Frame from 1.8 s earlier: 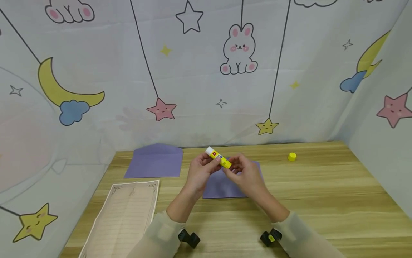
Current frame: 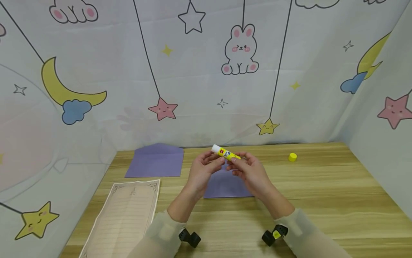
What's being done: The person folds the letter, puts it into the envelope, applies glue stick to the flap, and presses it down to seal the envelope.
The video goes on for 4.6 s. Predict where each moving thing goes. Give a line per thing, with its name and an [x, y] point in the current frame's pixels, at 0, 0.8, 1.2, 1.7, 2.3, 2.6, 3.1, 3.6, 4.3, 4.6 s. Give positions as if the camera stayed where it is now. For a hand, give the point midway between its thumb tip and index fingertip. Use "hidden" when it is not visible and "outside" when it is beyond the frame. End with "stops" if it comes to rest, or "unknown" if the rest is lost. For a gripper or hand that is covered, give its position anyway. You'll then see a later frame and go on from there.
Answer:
yellow glue stick: [226, 153] [255, 157] [253, 162] [248, 164] [235, 169] [224, 171] [236, 169] [243, 169] [223, 171] [233, 170]
left hand: [217, 153] [208, 164] [212, 176] [212, 180] stops
right hand: [228, 156] [254, 154] [251, 159] [243, 160] [227, 164] [217, 166] [228, 165] [235, 164] [216, 166] [225, 165]

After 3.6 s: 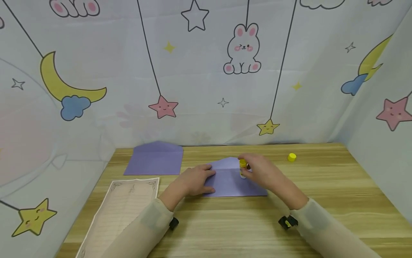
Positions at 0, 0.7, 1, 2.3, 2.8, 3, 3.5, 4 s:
yellow glue stick: [243, 168] [223, 170] [233, 169] [225, 171] [244, 169] [248, 163] [252, 153] [241, 146]
left hand: [212, 180] [212, 180] [212, 180] [212, 180] [212, 180] [212, 180] [213, 167] [219, 150]
right hand: [235, 164] [216, 165] [225, 165] [217, 165] [236, 163] [243, 160] [253, 147] [245, 146]

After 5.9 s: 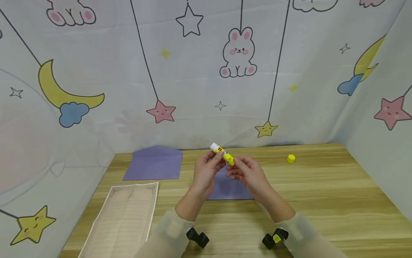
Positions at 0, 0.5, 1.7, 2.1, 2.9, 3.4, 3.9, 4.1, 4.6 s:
yellow glue stick: [223, 153] [223, 154] [224, 154] [223, 154] [224, 155] [220, 154] [212, 157] [210, 156] [212, 162]
left hand: [219, 150] [219, 151] [219, 150] [219, 151] [219, 151] [217, 150] [212, 153] [210, 154] [212, 161]
right hand: [228, 159] [227, 161] [228, 160] [228, 158] [227, 162] [245, 151] [273, 147] [278, 149] [283, 156]

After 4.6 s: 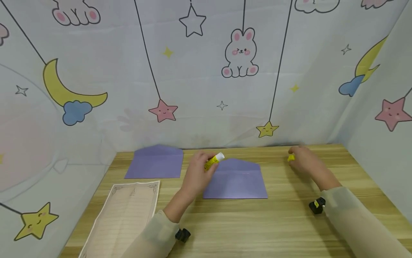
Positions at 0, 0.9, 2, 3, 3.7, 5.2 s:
yellow glue stick: [214, 161] [217, 166] [220, 167] [222, 167] stops
yellow glue stick cap: [291, 157] [277, 151] [237, 160] [233, 163] [233, 164] [232, 166]
left hand: [214, 160] [217, 165] [220, 166] [222, 169] stops
right hand: [284, 156] [270, 151] [233, 162] [229, 165] [229, 166] [228, 168]

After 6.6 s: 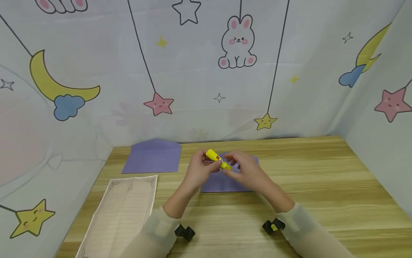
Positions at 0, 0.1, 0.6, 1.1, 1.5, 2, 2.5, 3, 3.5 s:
yellow glue stick: [220, 161] [222, 163] [227, 160] [260, 150] [286, 148] [295, 153] stops
yellow glue stick cap: [210, 154] [211, 157] [215, 155] [249, 143] [276, 142] [286, 148] stops
left hand: [215, 158] [216, 160] [215, 156] [211, 154] [207, 160] [205, 163] stops
right hand: [218, 165] [217, 166] [221, 162] [252, 151] [277, 149] [288, 154] [289, 155] [289, 155] [288, 149]

